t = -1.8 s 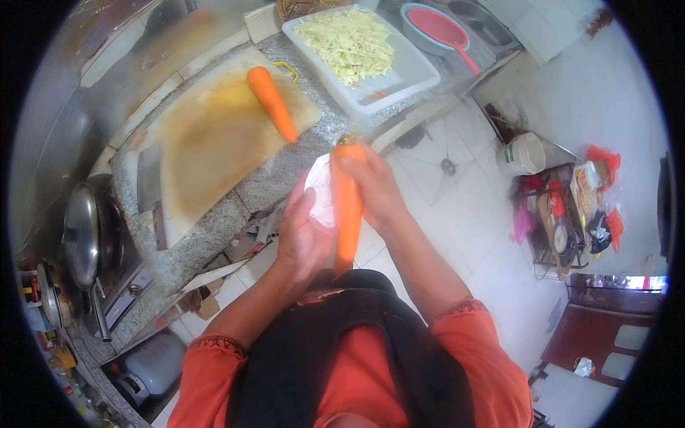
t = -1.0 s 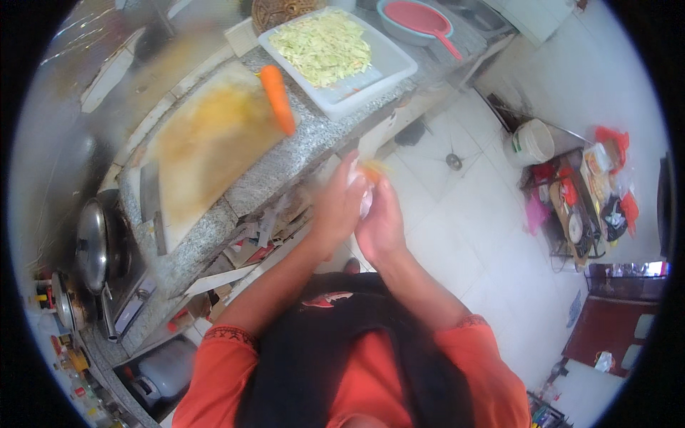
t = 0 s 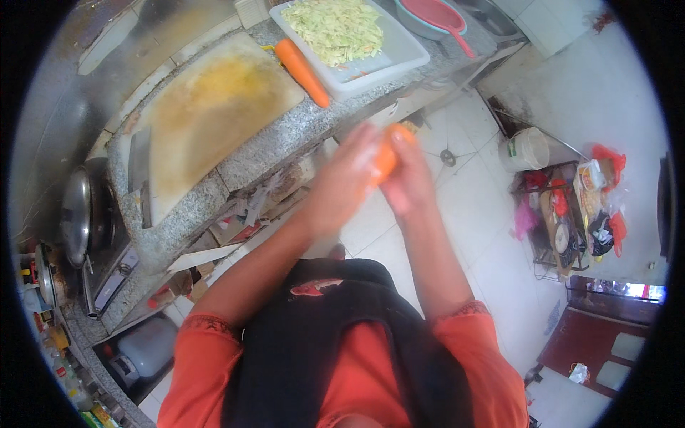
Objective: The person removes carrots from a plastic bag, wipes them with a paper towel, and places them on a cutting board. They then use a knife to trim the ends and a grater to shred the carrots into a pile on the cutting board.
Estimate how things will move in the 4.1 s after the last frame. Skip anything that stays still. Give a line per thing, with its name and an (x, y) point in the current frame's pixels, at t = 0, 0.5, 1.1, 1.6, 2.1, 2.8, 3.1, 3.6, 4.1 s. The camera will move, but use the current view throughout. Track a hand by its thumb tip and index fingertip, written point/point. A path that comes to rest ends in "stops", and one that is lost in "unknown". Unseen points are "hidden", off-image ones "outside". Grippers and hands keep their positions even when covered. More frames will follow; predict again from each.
slender curved carrot: (385, 158) (386, 169) (401, 178) (399, 148) (386, 175) (371, 184) (345, 149) (255, 90) (253, 99)
white paper towel: (369, 171) (373, 198) (356, 256) (358, 221) (388, 157) (347, 157) (343, 172) (244, 149) (246, 137)
left hand: (370, 174)/(364, 139) (378, 201)/(367, 148) (375, 253)/(402, 222) (375, 218)/(368, 202) (386, 138)/(362, 96) (346, 134)/(373, 137) (339, 154)/(346, 145) (236, 137)/(241, 133) (232, 121)/(248, 119)
right hand: (395, 136)/(389, 125) (378, 163)/(373, 136) (445, 129)/(408, 114) (365, 164)/(361, 157) (361, 195)/(368, 173) (363, 217)/(364, 203) (348, 180)/(358, 162) (259, 112)/(271, 92) (319, 110)/(329, 95)

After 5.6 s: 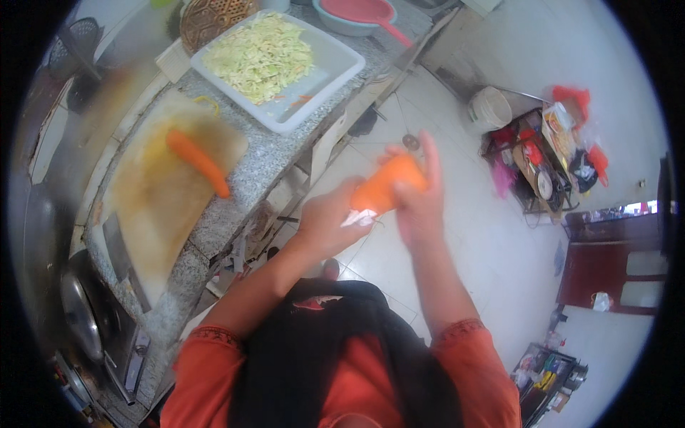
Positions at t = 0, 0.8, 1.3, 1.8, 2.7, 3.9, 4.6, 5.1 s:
thick straight carrot: (387, 185) (399, 202) (408, 196) (390, 262) (397, 208) (423, 224) (463, 134) (495, 131)
white paper towel: (359, 218) (358, 274) (346, 269) (392, 232) (368, 218) (426, 191) (442, 104) (496, 136)
left hand: (367, 225)/(361, 190) (377, 267)/(386, 247) (357, 263)/(352, 227) (391, 226)/(398, 215) (381, 214)/(383, 205) (429, 172)/(436, 164) (456, 97)/(460, 105) (498, 133)/(502, 131)
right hand: (391, 184)/(412, 142) (420, 184)/(406, 146) (409, 182)/(408, 166) (369, 254)/(369, 228) (380, 228)/(387, 197) (409, 215)/(422, 178) (478, 141)/(456, 137) (492, 149)/(493, 137)

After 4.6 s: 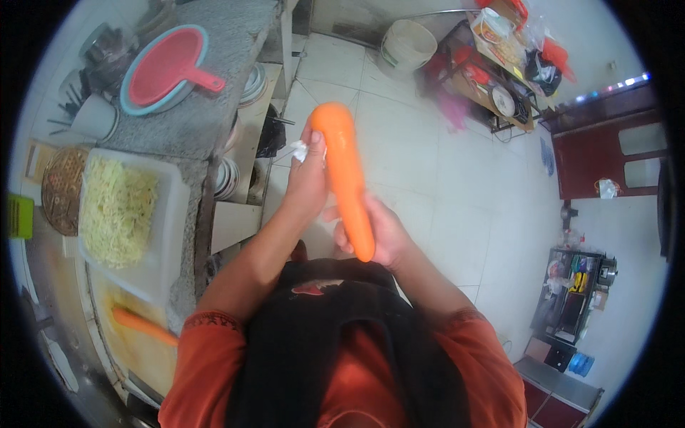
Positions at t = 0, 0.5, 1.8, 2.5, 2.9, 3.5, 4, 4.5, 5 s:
thick straight carrot: (346, 180) (410, 114) (485, 90) (427, 140) (258, 287) (192, 351) (181, 384) stops
white paper towel: (300, 151) (413, 121) hidden hidden hidden hidden hidden hidden hidden
steel cleaver: (139, 385) (139, 385) (139, 385) (139, 385) (139, 385) (148, 393) (156, 396) (178, 421) (173, 419)
left hand: (312, 131)/(332, 126) (415, 113)/(421, 107) (397, 145)/(389, 154) (306, 324)/(306, 327) (206, 378)/(210, 378) (175, 397)/(166, 396) (191, 406)/(178, 401) (202, 422)/(200, 419) (208, 422)/(199, 420)
right hand: (367, 191)/(336, 193) (412, 145)/(410, 122) (484, 107)/(481, 102) (421, 152)/(413, 122) (264, 302)/(236, 272) (200, 361)/(184, 347) (183, 391)/(175, 377) (181, 389)/(173, 378) (174, 386)/(171, 376)

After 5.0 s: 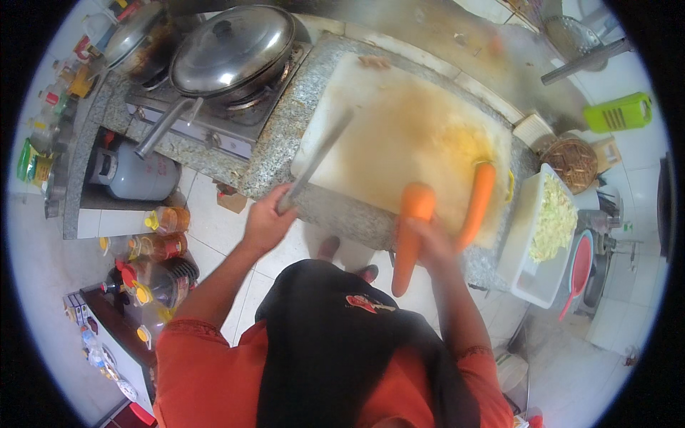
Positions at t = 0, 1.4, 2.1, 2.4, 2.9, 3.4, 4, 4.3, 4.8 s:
thick straight carrot: (411, 235) (420, 215) (418, 215) (417, 268) (445, 201) (446, 183) (408, 228) (422, 210) (422, 186)
steel cleaver: (321, 153) (438, 267) (418, 246) (413, 231) (386, 183) (465, 236) (425, 196) (418, 177) (433, 233)
left hand: (295, 209)/(292, 186) (350, 256)/(383, 235) (343, 244)/(368, 220) (343, 232)/(361, 212) (323, 206)/(338, 186) (385, 232)/(410, 205) (356, 210)/(376, 186) (349, 207)/(363, 184) (366, 220)/(393, 210)
right hand: (410, 222)/(406, 208) (399, 235)/(403, 215) (400, 244)/(406, 227) (397, 242)/(404, 226) (411, 220)/(436, 188) (431, 217)/(433, 198) (410, 219)/(420, 205) (407, 216)/(422, 197) (404, 228)/(418, 205)

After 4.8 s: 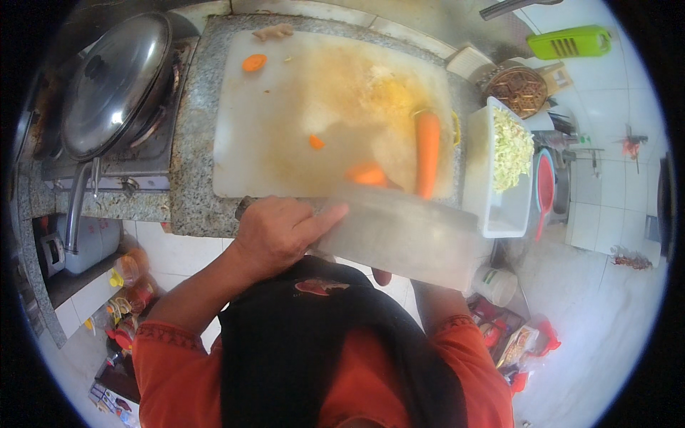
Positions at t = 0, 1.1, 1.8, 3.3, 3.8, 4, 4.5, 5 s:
slender curved carrot: (427, 158) (427, 158) (427, 158) (386, 214) (389, 233) (372, 161) (376, 167) (412, 154)
thick straight carrot: (368, 178) (458, 169) (448, 164) (452, 149) stops
steel cleaver: (396, 233) (317, 144) (313, 150) (396, 174) (409, 192) (409, 198) (347, 139) (297, 98)
left hand: (314, 227)/(341, 209) (294, 215)/(291, 194) (307, 221)/(302, 214) (314, 216)/(331, 180) (323, 215)/(353, 180) (330, 212)/(347, 185) (287, 186)/(294, 155) (254, 163)/(253, 126)
right hand: (357, 214)/(364, 182) (448, 136)/(460, 128) (440, 151)/(456, 137) (376, 174)/(376, 152) (357, 191)/(357, 162) (356, 193)/(356, 162) (357, 191)/(369, 150) (396, 169)/(403, 128)

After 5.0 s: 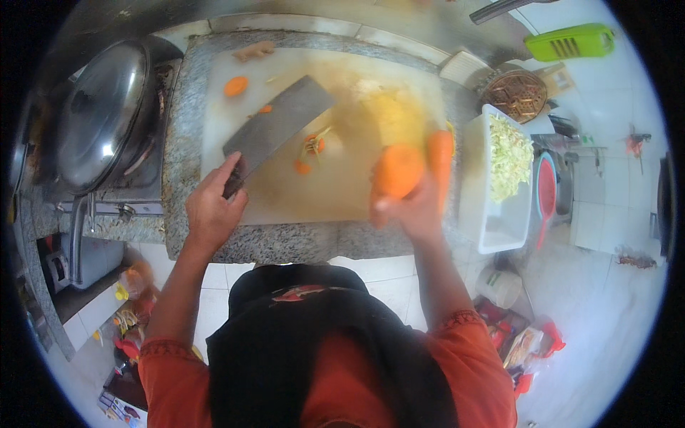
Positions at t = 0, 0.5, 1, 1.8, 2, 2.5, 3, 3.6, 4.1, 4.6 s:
slender curved carrot: (394, 180) (393, 178) (388, 149) (371, 150) (357, 146) (352, 140) (402, 137) (386, 135) stops
thick straight carrot: (441, 171) (441, 171) (441, 171) (441, 171) (441, 171) (441, 171) (441, 171) (444, 181) (454, 186) (441, 174)
steel cleaver: (277, 123) (244, 143) (247, 141) (334, 147) (321, 132) (272, 126) (242, 150) (265, 158) (272, 167) (338, 189)
left hand: (239, 191)/(235, 155) (217, 209)/(214, 176) (230, 208)/(222, 179) (299, 232)/(288, 197) (297, 220)/(281, 188) (295, 202)/(288, 189) (261, 229)/(257, 218) (268, 235)/(264, 226) (272, 243)/(267, 236) (299, 253)/(299, 223)
right hand: (377, 197)/(386, 150) (427, 136)/(400, 123) (417, 127)/(407, 124) (373, 135)/(377, 123) (371, 138)/(376, 124) (382, 136)/(383, 125) (390, 116)/(413, 99) (444, 184)/(457, 175) (448, 163)/(430, 161) (440, 150)/(423, 139)

